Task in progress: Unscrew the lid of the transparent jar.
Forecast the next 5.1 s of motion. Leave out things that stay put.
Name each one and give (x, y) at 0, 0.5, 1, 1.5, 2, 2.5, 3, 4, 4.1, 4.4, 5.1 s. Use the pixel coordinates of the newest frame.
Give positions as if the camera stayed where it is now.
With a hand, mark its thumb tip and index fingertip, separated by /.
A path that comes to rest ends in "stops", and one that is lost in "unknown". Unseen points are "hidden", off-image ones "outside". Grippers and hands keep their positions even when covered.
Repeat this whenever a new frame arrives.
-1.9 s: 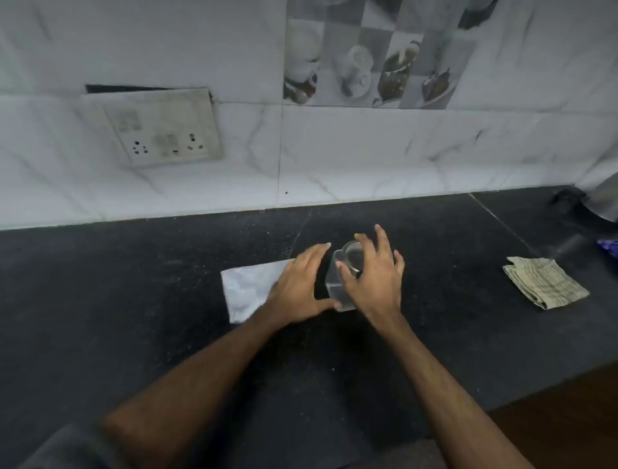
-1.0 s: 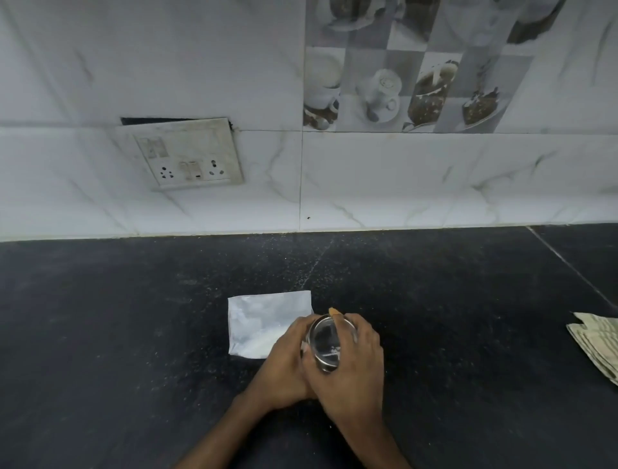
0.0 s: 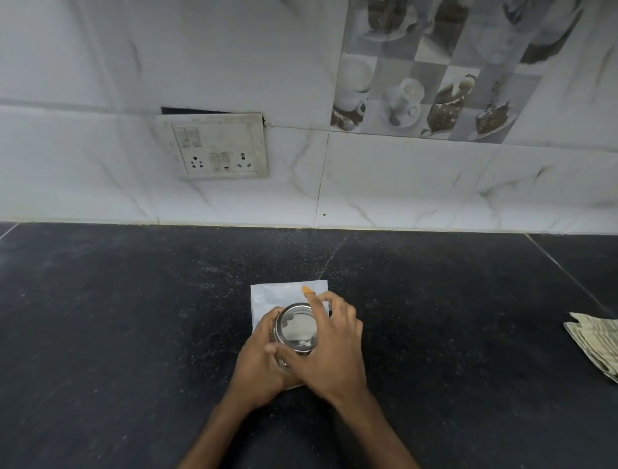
left hand: (317, 368)/(296, 310) (309, 361)/(287, 310) (309, 365)/(286, 309) (306, 358)/(288, 309) (306, 359)/(286, 308) (308, 364)/(287, 308) (309, 366)/(287, 308) (311, 368)/(290, 309) stops
right hand: (266, 344)/(303, 287) (265, 339)/(286, 285) (270, 340)/(292, 290) (260, 344)/(288, 283) (265, 342)/(286, 286) (266, 346)/(285, 283) (265, 345)/(287, 278) (270, 347)/(285, 282) (264, 342)/(286, 281) (268, 338)/(283, 282) (261, 340)/(271, 284)

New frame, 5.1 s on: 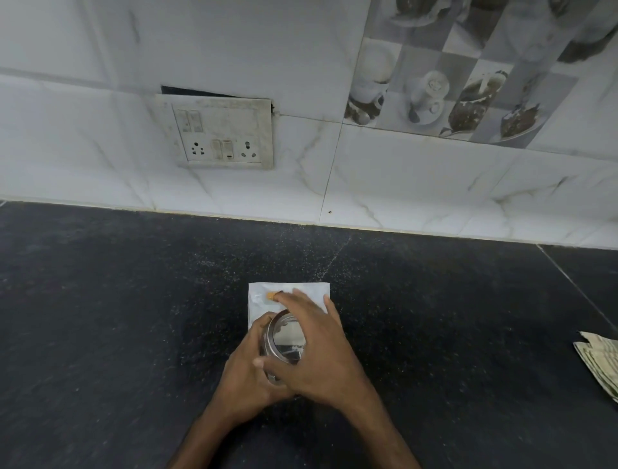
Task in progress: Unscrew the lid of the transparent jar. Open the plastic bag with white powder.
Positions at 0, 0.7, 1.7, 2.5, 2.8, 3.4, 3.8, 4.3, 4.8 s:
transparent square jar: (288, 351) (287, 353) (289, 353) (287, 353) (290, 355) (295, 361) (304, 362) stops
round metal-rimmed jar lid: (291, 336) (290, 339) (289, 337) (289, 337) (293, 339) (301, 345) (369, 323) (375, 344) (374, 347)
zip plastic bag with white powder: (284, 296) (284, 296) (284, 296) (284, 296) (284, 296) (284, 296) (284, 296) (291, 306) (291, 305)
left hand: (308, 387)/(286, 313) (306, 382)/(287, 312) (310, 386)/(288, 315) (308, 385)/(284, 310) (310, 385)/(287, 312) (318, 390)/(293, 312) (312, 413)/(288, 310) (259, 304)/(249, 313) (255, 290)/(255, 291)
right hand: (258, 354)/(271, 291) (268, 356)/(273, 297) (262, 352)/(275, 287) (259, 351)/(272, 292) (269, 367)/(273, 302) (280, 374)/(271, 303) (353, 328)/(382, 302) (359, 363)/(378, 354) (320, 288)/(332, 286)

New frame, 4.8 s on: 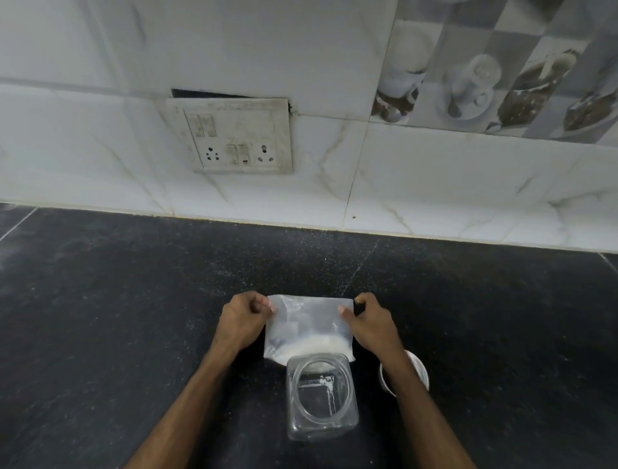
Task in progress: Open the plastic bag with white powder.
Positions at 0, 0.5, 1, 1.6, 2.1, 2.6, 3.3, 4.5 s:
zip plastic bag with white powder: (309, 328) (311, 317) (318, 307) (300, 274) (285, 283) (314, 272) (285, 249) (300, 241)
left hand: (271, 307)/(271, 309) (274, 296)/(276, 283) (286, 253)/(283, 245) (300, 216)/(300, 205) (255, 202)/(253, 197) (315, 234)/(310, 209) (308, 200)/(299, 189) (266, 205)/(262, 192)
right hand: (341, 307)/(355, 303) (351, 303)/(363, 290) (366, 297)/(388, 271) (310, 236)/(314, 230) (352, 251)/(358, 245) (325, 213)/(325, 206) (330, 280)/(329, 274) (374, 230)/(370, 233)

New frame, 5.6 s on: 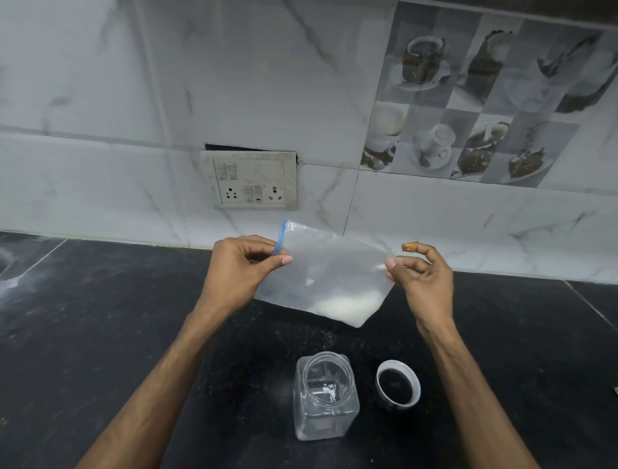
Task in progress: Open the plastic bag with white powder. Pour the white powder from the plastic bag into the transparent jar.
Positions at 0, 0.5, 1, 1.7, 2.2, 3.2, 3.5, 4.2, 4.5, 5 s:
zip plastic bag with white powder: (328, 276) (366, 286) (407, 330) (396, 339) (395, 338) (387, 339) (388, 339) (386, 335) (385, 336) (377, 335)
left hand: (290, 259)/(289, 251) (326, 271)/(324, 265) (345, 330)/(345, 318) (321, 355)/(325, 338) (319, 359)/(321, 343) (314, 358)/(316, 343) (313, 359)/(315, 343) (309, 357)/(310, 343) stops
right hand: (387, 262)/(400, 248) (422, 291)/(431, 281) (481, 313)/(482, 307) (475, 312)/(484, 300) (477, 308)/(492, 297) (468, 309)/(482, 305) (466, 309)/(481, 304) (470, 309)/(494, 299) (469, 309)/(485, 302) (457, 317)/(455, 304)

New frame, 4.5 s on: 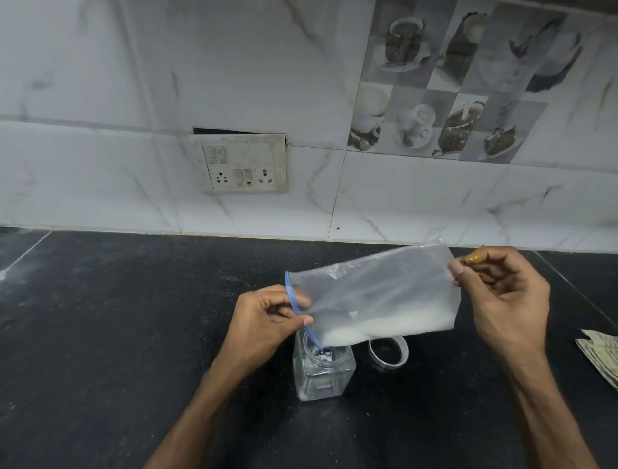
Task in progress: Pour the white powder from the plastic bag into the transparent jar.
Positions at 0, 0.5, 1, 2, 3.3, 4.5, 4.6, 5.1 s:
right hand: (450, 266)/(464, 258) (440, 275)/(438, 262) (435, 281)/(439, 270) (438, 279)/(441, 266) (439, 291)/(461, 258) (443, 289)/(466, 265) (442, 289)/(462, 266) (446, 289)/(467, 275)

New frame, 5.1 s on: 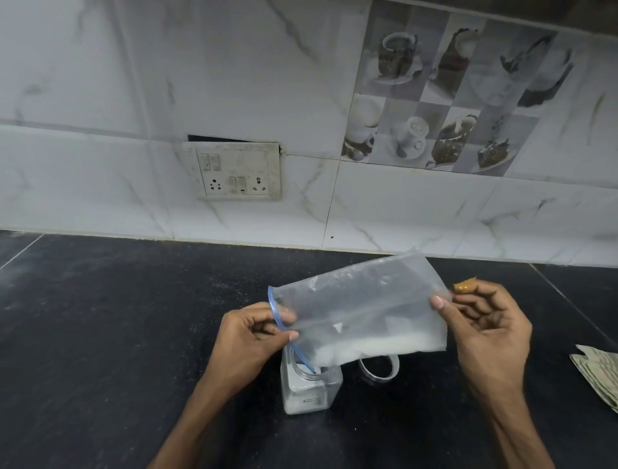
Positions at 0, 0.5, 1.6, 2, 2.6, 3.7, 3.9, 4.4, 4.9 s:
right hand: (432, 303)/(453, 289) (427, 300)/(434, 300) (430, 300)/(433, 287) (429, 301)/(434, 288) (426, 304)/(428, 294) (420, 303)/(422, 291) (430, 303)/(432, 290) (427, 306)/(428, 294) (431, 305)/(435, 294)

